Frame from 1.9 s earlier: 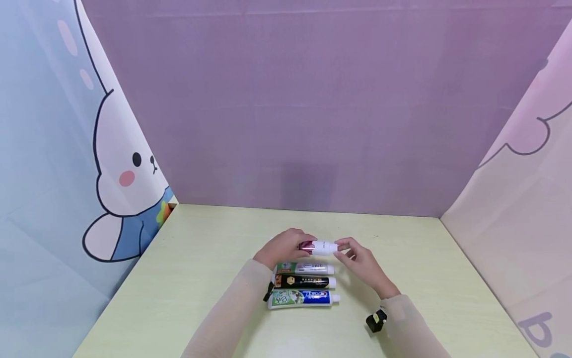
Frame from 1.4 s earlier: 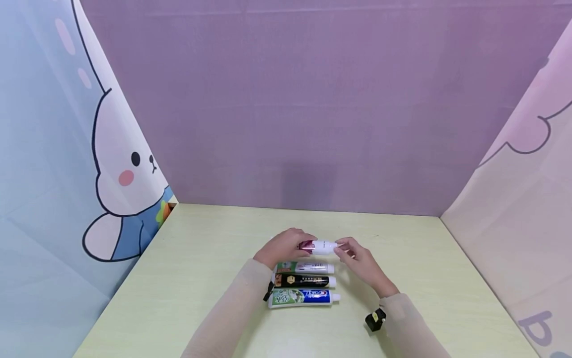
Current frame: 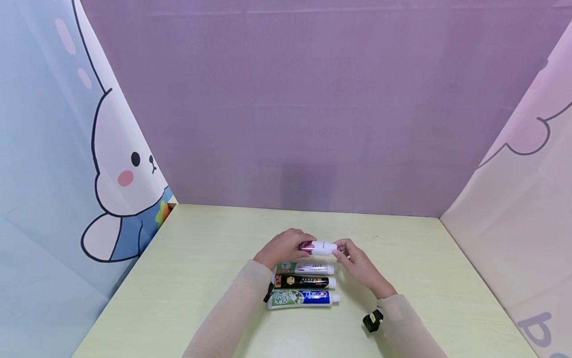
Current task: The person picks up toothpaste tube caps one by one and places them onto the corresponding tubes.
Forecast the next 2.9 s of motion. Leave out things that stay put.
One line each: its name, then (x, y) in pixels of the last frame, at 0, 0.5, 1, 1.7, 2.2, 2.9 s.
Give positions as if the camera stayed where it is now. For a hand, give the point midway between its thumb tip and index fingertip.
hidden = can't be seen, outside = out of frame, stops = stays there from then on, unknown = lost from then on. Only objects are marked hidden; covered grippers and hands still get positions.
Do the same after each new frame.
left hand: (312, 250) (311, 250) (312, 250) (302, 248) (299, 252) (300, 255)

